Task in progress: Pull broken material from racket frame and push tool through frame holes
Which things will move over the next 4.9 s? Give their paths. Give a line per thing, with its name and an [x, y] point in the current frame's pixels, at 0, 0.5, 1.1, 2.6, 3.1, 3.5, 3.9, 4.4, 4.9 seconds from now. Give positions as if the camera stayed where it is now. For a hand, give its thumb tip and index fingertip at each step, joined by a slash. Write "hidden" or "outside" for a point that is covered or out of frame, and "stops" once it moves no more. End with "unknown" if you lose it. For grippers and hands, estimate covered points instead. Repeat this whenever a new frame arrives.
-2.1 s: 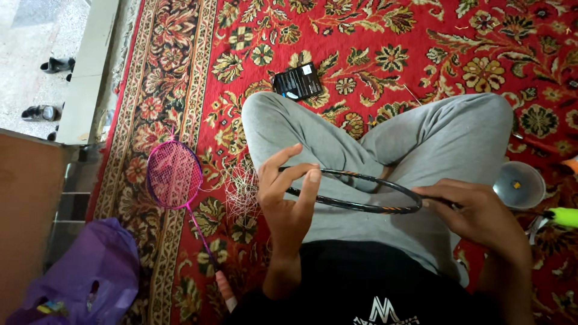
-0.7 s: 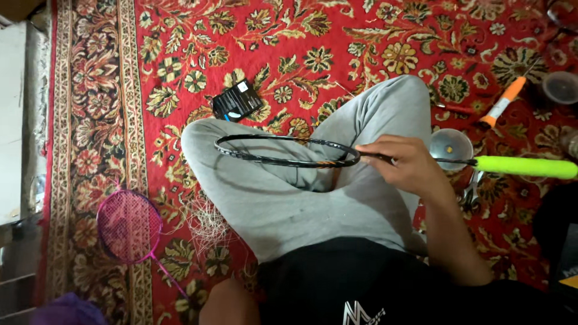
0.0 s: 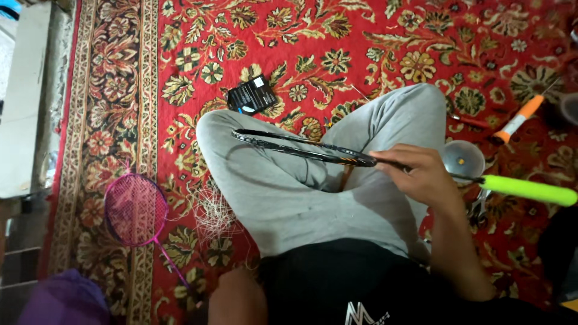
black unstrung racket with neon green grip: [377, 161] [386, 151] [345, 27] [238, 107] [243, 83] [257, 66] [331, 38] outside [392, 5]
roll of pale tape: hidden outside outside outside outside [543, 29] [547, 74] [383, 79] [357, 113]
right hand: [373, 164]/[367, 155] [386, 156]/[384, 148] [350, 42]/[363, 5] [292, 85]/[292, 85] [314, 22]/[310, 15] [458, 65]/[497, 37] [530, 85]/[538, 83] [388, 68]/[394, 74] [449, 8]/[435, 18]

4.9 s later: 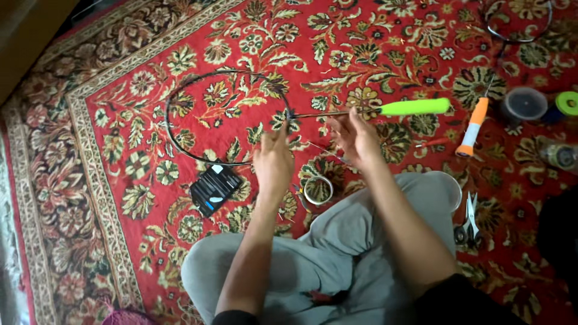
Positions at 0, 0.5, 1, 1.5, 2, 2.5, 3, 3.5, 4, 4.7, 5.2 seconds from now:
black unstrung racket with neon green grip: [296, 116] [290, 115] [281, 121] [283, 117] [274, 114] [271, 115] [272, 116] [272, 116] [274, 116] [300, 105] [291, 110]
left hand: [283, 145]/[284, 127] [217, 146]/[207, 136] [216, 157]/[212, 153] [206, 148]/[214, 143] [190, 153]/[196, 148] [186, 155]/[191, 150] [184, 157]/[191, 152] [182, 158]/[191, 152] [184, 161]/[192, 155] [221, 159]/[233, 158] [195, 156]/[193, 146]
right hand: [352, 108]/[343, 118] [343, 112]/[344, 116] [325, 111]/[329, 109] [331, 100]/[336, 106] [324, 98]/[331, 101] [326, 96]/[332, 100] [328, 96]/[336, 105] [328, 98]/[335, 102] [332, 99]/[340, 105] [317, 98]/[315, 104] [314, 97]/[319, 102]

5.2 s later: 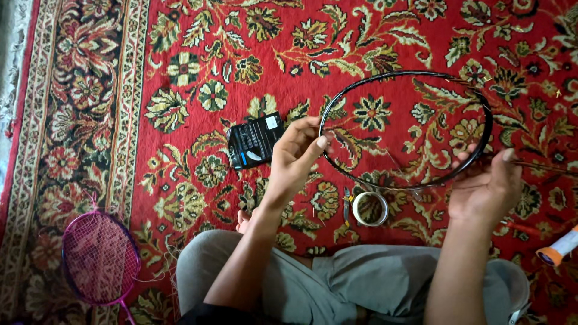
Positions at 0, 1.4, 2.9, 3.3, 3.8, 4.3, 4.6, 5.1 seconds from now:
black unstrung racket with neon green grip: [488, 156] [477, 159] [470, 157] [448, 156] [456, 157] [468, 159] stops
left hand: [323, 141]/[322, 122] [322, 152]/[317, 139] [315, 149]/[311, 124] [313, 131]/[307, 131] [305, 141]/[301, 149] [310, 149]/[305, 153] [316, 151]/[309, 155] [321, 156]/[310, 157]
right hand: [509, 148]/[496, 151] [486, 150]/[479, 141] [482, 150]/[484, 146] [461, 154]/[471, 138] [473, 158]/[478, 144] [480, 165]/[484, 152] stops

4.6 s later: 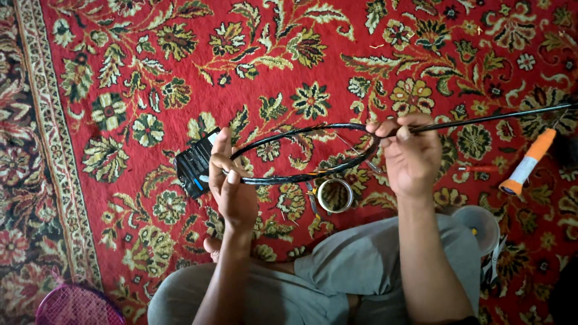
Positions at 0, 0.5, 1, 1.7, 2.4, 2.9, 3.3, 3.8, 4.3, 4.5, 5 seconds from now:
black unstrung racket with neon green grip: [383, 135] [384, 132] [381, 134] [375, 135] [371, 136] [372, 135] [371, 135] [371, 135] [384, 130] [372, 131] [365, 137]
left hand: [232, 171]/[232, 174] [237, 176]/[232, 177] [241, 177]/[232, 179] [243, 181]/[239, 181] [247, 184]/[237, 182] [249, 184]/[239, 182] [249, 182]/[238, 182] [234, 171]/[237, 176] [250, 157]/[235, 125] [213, 150]/[233, 131] [227, 160]/[234, 143]
right hand: [401, 131]/[401, 119] [402, 129]/[405, 116] [404, 127]/[404, 115] [393, 127]/[396, 118] [383, 126]/[390, 118] [383, 124]/[389, 117] [383, 124]/[387, 117] [375, 126]/[382, 120] [383, 127]/[397, 113] [372, 135]/[390, 113] [363, 144]/[381, 122]

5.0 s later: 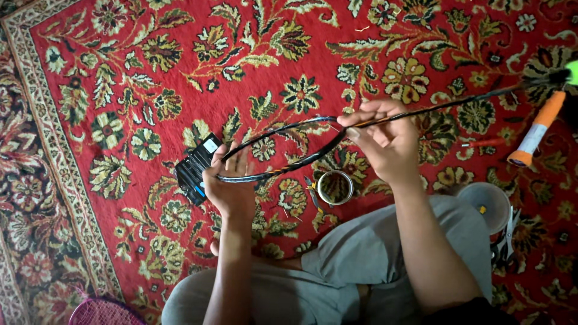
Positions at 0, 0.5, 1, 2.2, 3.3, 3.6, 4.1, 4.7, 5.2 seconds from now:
black unstrung racket with neon green grip: [350, 126] [343, 142] [344, 139] [350, 130] [326, 114] [353, 123] [318, 152] [257, 150] [240, 153]
roll of pale tape: [335, 188] [335, 188] [335, 188] [335, 188] [332, 168] [355, 183] [370, 173] [370, 173] hidden
red-handled awl tool: [485, 143] [485, 143] [485, 143] [485, 143] [485, 143] [485, 143] [445, 143] [387, 145] [272, 173]
left hand: [217, 165]/[223, 147] [214, 166]/[225, 151] [213, 168]/[222, 151] [213, 167]/[216, 151] [313, 154]/[310, 153] [333, 164]/[333, 158] [314, 195]/[312, 191] [260, 186]/[266, 165] [250, 193]/[244, 164]
right hand: [347, 134]/[362, 109] [341, 147]/[354, 122] [340, 145]/[354, 119] [345, 134]/[364, 112] [325, 173]/[354, 130] [353, 186]/[369, 161] [476, 161]/[481, 154] [382, 151]/[384, 138] [268, 180]/[263, 157]

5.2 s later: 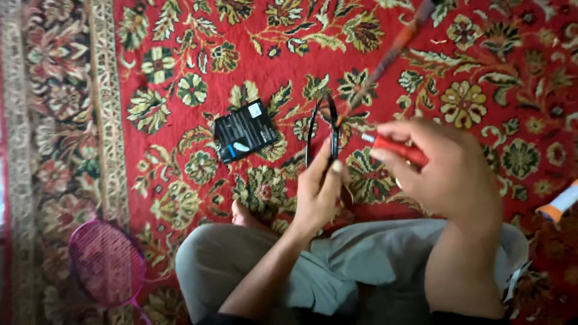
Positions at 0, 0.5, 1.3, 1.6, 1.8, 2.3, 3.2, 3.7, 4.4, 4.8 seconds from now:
black unstrung racket with neon green grip: [339, 122] [363, 139] [370, 147] [374, 159] [372, 160] [373, 152] [360, 154] [360, 155] [359, 155] [370, 165]
red-handled awl tool: [397, 149] [403, 162] [399, 170] [388, 181] [390, 184] [392, 173] [392, 183] [391, 186] [392, 185] [377, 185]
left hand: [338, 163]/[335, 133] [358, 177]/[354, 145] [364, 184]/[357, 152] [368, 192]/[362, 159] [365, 192]/[357, 160] [366, 184]/[366, 163] [359, 173]/[363, 182] [360, 173]/[361, 185] [360, 175]/[361, 185] [374, 187]/[370, 187]
right hand: [381, 155]/[384, 131] [391, 157]/[391, 149] [387, 167]/[388, 156] [388, 177]/[380, 175] [388, 179]/[385, 173] [387, 178]/[389, 164] [380, 183]/[376, 165] [380, 183]/[373, 165] [380, 185]/[374, 166] [381, 193]/[380, 178]

